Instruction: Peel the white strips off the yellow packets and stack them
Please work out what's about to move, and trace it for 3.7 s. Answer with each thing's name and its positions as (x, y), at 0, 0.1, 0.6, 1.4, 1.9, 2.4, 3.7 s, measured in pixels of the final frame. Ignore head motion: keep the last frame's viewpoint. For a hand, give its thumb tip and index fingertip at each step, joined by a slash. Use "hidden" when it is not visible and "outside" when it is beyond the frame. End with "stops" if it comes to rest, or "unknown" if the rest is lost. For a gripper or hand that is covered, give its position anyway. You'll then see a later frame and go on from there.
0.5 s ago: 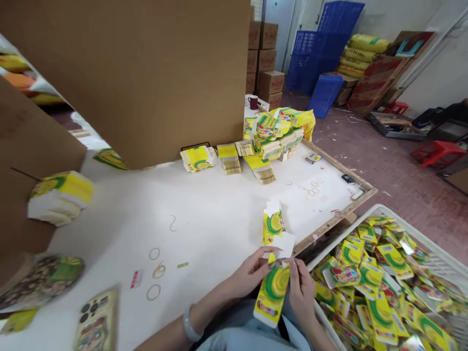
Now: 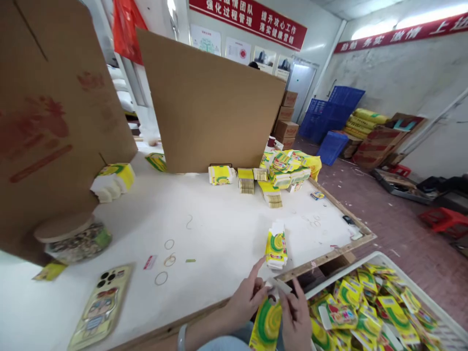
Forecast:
yellow-green paper packet: (267, 324) (268, 328) (270, 336) (270, 259) (283, 254) (387, 298) hidden
yellow-green paper packet: hidden hidden hidden hidden hidden (291, 236) (287, 224)
left hand: (272, 288)/(272, 275) (276, 297)/(275, 291) (281, 312)/(279, 303) (276, 237)/(273, 236) (289, 236)/(282, 233) (296, 226)/(292, 217) (282, 204)/(277, 215)
right hand: (281, 297)/(283, 285) (282, 308)/(280, 298) (279, 324)/(279, 296) (275, 249)/(274, 233) (294, 239)/(288, 234) (385, 288)/(416, 301) (283, 221)/(284, 215)

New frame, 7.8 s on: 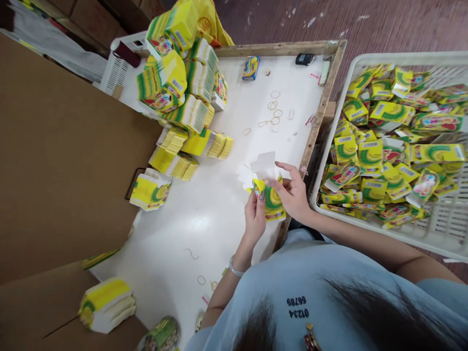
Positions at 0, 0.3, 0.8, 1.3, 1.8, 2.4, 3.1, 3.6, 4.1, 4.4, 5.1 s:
yellow-green paper packet: (273, 198) (279, 224) (286, 235) (286, 233) (324, 205) (379, 166) (379, 166) (379, 166) (379, 166) (379, 166) hidden
yellow-green paper packet: hidden (259, 188) (259, 188) (259, 188) (261, 188) (265, 189) (280, 216) (291, 237) (292, 234) (292, 239) hidden
yellow-green paper packet: hidden hidden hidden hidden hidden hidden hidden (264, 190) (264, 190) (264, 190) (255, 178)
left hand: (261, 195)/(261, 181) (269, 217)/(263, 198) (269, 222)/(277, 207) (271, 220)/(275, 202) (247, 165)/(238, 168) (245, 195)/(235, 167) (267, 205)/(258, 190) (272, 219)/(270, 201) (279, 218)/(275, 198) (265, 211)/(271, 197) (232, 165)/(237, 161)
right hand: (271, 181)/(272, 166) (279, 205)/(273, 201) (290, 237)/(278, 217) (287, 226)/(274, 216) (358, 153)/(361, 136) (258, 189)/(253, 173) (277, 193)/(278, 181) (291, 212)/(283, 205) (288, 229)/(278, 212) (297, 216)/(287, 214) (274, 177)/(273, 156)

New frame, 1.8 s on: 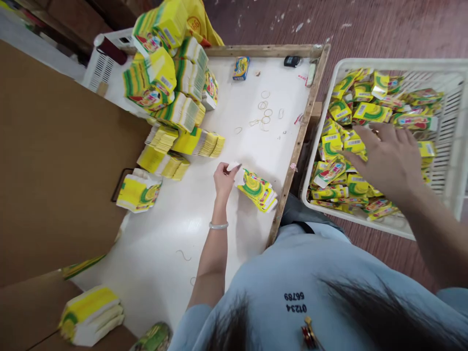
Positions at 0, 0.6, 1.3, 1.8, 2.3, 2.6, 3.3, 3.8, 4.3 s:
yellow-green paper packet: (312, 198) (360, 159) (360, 159) (360, 159) (360, 159) (360, 159) hidden hidden hidden
yellow-green paper packet: (253, 185) (255, 182) (270, 208) (280, 226) (281, 223) (281, 229) hidden hidden hidden
yellow-green paper packet: hidden hidden hidden (255, 186) (255, 186) (255, 186) (247, 174) (241, 193) (245, 201)
left hand: (239, 163)/(231, 167) (236, 189)/(226, 163) (259, 200)/(250, 186) (263, 214)/(262, 197) (270, 213)/(267, 194) (257, 207)/(263, 193) (224, 162)/(229, 159) (242, 187)/(226, 165) (238, 191)/(241, 178)
right hand: (342, 148)/(345, 133) (249, 185)/(244, 169) (268, 187)/(269, 177) (281, 206)/(275, 200) (279, 223)/(269, 207) (287, 209)/(278, 209) (265, 174)/(264, 153) (242, 176)/(234, 168) (243, 180)/(233, 176)

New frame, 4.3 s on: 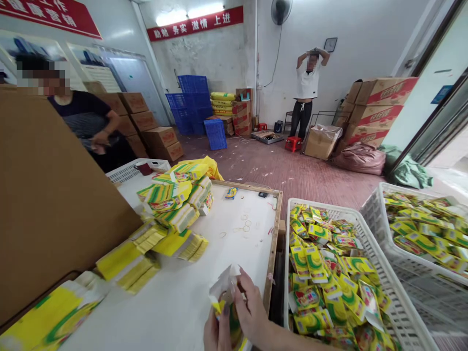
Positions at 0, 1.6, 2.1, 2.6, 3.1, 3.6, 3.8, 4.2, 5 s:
yellow-green paper packet: (233, 317) (235, 312) (237, 324) outside outside (274, 324) (323, 260) hidden hidden
yellow-green paper packet: hidden hidden hidden (235, 307) (235, 307) (235, 307) (235, 307) (231, 304) (228, 317)
right hand: (233, 288)/(223, 284) (244, 307)/(242, 275) (246, 339)/(237, 316) (250, 348)/(241, 316) outside/(244, 325) (277, 293)/(273, 292) (321, 250)/(323, 240) (253, 277)/(252, 259) (232, 279)/(230, 268)

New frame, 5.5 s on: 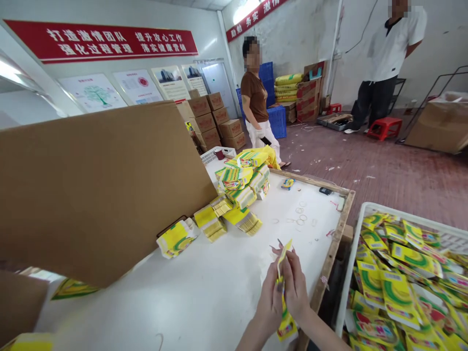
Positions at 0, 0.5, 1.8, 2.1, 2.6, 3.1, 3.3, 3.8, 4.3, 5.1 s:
yellow-green paper packet: (283, 283) (291, 309) outside (318, 338) hidden hidden hidden hidden hidden hidden
yellow-green paper packet: hidden hidden (284, 291) (284, 291) (284, 291) (290, 290) (297, 280) (293, 280) (289, 283) outside
left hand: (280, 285)/(282, 260) (274, 280)/(265, 257) (293, 332)/(300, 314) (290, 297)/(289, 278) (272, 252)/(269, 256) (266, 250)/(265, 254) (273, 254)/(269, 249) (292, 284)/(293, 278) (292, 291)/(296, 271) (296, 341)/(302, 324)
right hand: (285, 267)/(279, 252) (292, 274)/(296, 263) (308, 350)/(298, 326) (330, 302)/(324, 301) (338, 266)/(341, 249) (291, 267)/(302, 270) (302, 251)/(312, 258) (296, 261)/(296, 260) (295, 266)/(290, 259) (308, 322)/(308, 332)

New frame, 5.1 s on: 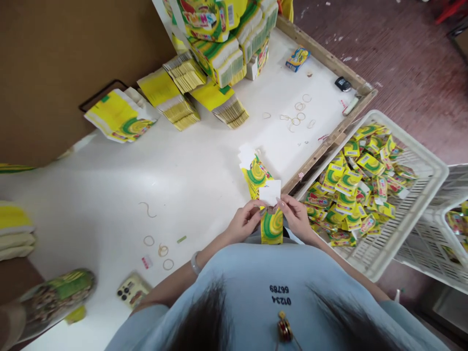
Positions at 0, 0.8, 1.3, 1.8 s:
left hand: (264, 214)/(268, 203) (265, 210)/(273, 201) (249, 152)/(241, 144) (245, 143)/(248, 145)
right hand: (277, 204)/(273, 208) (276, 218)/(268, 204) (354, 179)/(362, 171) (256, 163)/(262, 151)

